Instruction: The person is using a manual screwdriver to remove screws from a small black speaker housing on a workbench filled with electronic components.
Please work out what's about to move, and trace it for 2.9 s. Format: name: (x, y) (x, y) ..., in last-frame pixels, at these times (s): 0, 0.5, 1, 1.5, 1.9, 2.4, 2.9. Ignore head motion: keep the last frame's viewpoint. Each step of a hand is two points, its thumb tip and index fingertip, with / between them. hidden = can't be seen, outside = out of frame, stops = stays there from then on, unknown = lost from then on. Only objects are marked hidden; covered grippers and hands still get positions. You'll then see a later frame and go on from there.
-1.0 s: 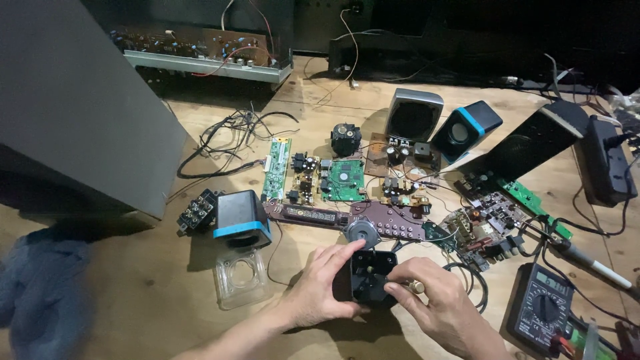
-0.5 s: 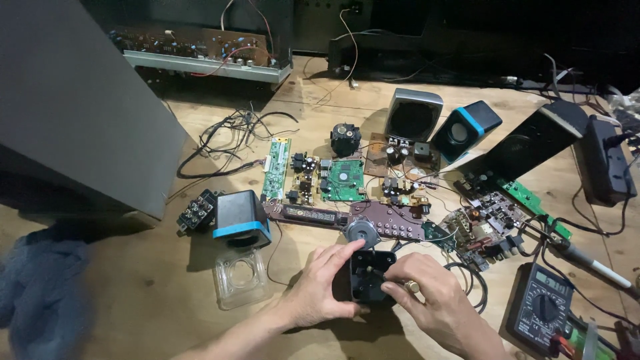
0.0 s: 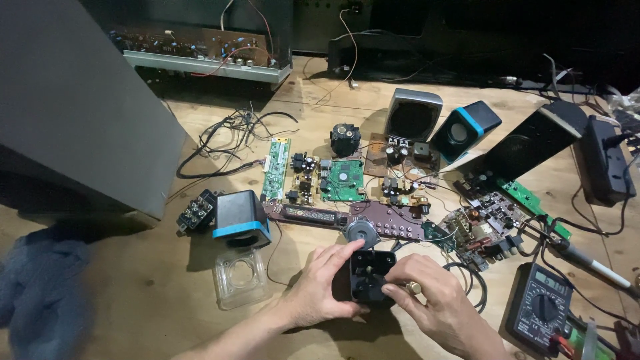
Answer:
small screwdriver with yellowish handle: (404, 284) (408, 283) (406, 284) (395, 293) (397, 292) (395, 295) (402, 284)
right hand: (386, 289)/(390, 284) (390, 286)/(392, 282) (387, 285)/(389, 281) (376, 293)/(380, 286) (377, 293)/(382, 286) (375, 296)/(381, 287) (384, 287)/(389, 280)

